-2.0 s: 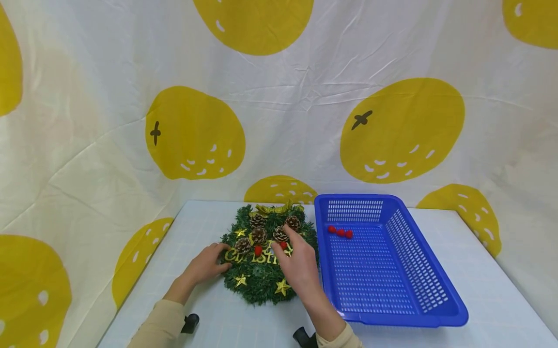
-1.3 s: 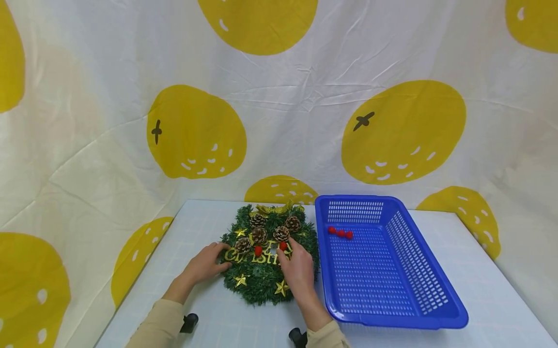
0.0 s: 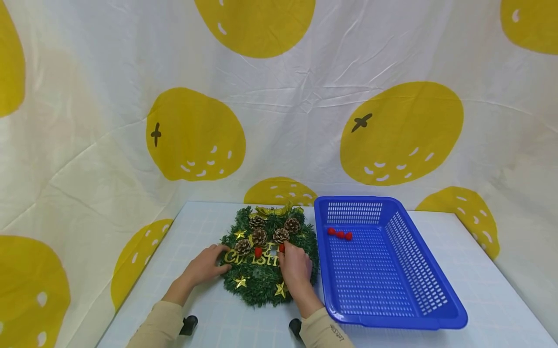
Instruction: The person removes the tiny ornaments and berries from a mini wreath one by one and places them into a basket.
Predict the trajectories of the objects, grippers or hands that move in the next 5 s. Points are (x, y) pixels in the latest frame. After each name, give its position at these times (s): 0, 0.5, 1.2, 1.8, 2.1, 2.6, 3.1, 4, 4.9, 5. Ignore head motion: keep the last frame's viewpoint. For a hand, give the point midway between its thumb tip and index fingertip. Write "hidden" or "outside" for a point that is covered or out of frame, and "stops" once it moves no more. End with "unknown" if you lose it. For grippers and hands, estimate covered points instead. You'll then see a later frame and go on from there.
small red berry: (282, 247) (281, 247) (282, 246) (273, 238) (277, 222) (301, 200) (328, 194) (357, 210) (354, 229) (354, 229)
right hand: (279, 252) (279, 255) (280, 248) (270, 239) (274, 223) (298, 201) (326, 197) (358, 217) (357, 230) (357, 229)

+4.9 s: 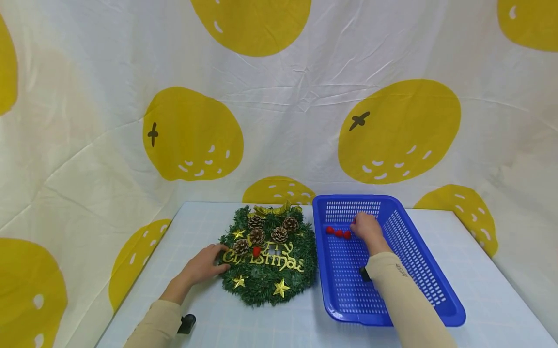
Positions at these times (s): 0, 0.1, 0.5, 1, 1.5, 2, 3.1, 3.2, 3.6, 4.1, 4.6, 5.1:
right hand: (355, 228) (355, 228) (352, 218) (338, 209) (305, 211) (271, 225) (257, 250) stops

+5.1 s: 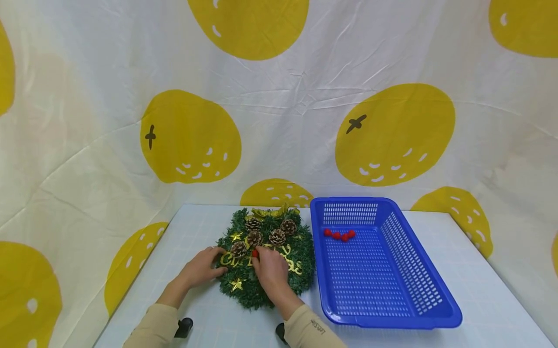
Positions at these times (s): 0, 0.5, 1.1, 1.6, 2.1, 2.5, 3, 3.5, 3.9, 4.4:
small red berry: (255, 253) (259, 248) (262, 234) (275, 210) (296, 196) (312, 194) (333, 199) (346, 207) (354, 214) (355, 219)
right hand: (251, 255) (254, 249) (257, 236) (270, 211) (292, 195) (308, 195) (330, 205) (344, 213) (353, 220) (356, 226)

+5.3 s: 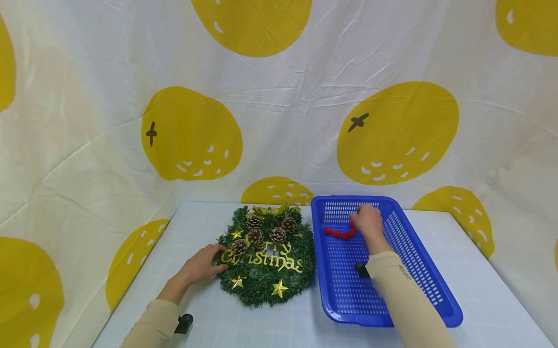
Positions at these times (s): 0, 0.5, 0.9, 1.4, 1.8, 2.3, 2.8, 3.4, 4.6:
brown pine cone: (255, 236) (255, 236) (255, 236) (255, 236) (255, 236) (255, 236) (255, 236) (253, 236) (260, 223)
right hand: (356, 214) (334, 205) (308, 199) (278, 212) (264, 224) (255, 233) (252, 238) (250, 235) (253, 220)

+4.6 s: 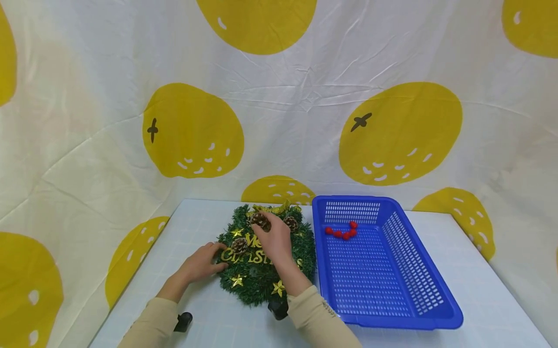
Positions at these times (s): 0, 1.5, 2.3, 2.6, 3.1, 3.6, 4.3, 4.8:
brown pine cone: (261, 221) (311, 183) (338, 194) (342, 202) (344, 210) (344, 213) (342, 226) (342, 226)
right hand: (254, 219) (305, 178) (335, 190) (340, 200) (341, 214) (342, 218) (342, 209) (317, 192)

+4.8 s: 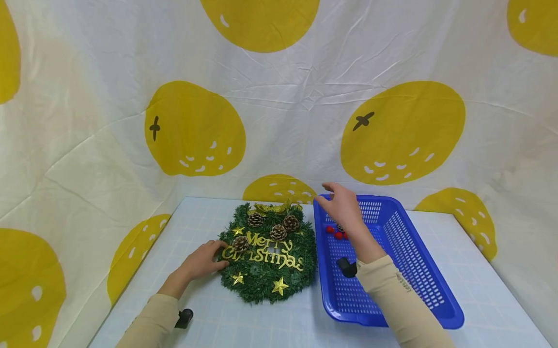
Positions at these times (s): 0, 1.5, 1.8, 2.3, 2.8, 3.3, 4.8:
brown pine cone: (241, 244) (241, 244) (241, 244) (240, 243) (241, 243) (241, 245) (254, 210)
right hand: (319, 191) (240, 236) (238, 243) (238, 243) (235, 245) (235, 246) (250, 209)

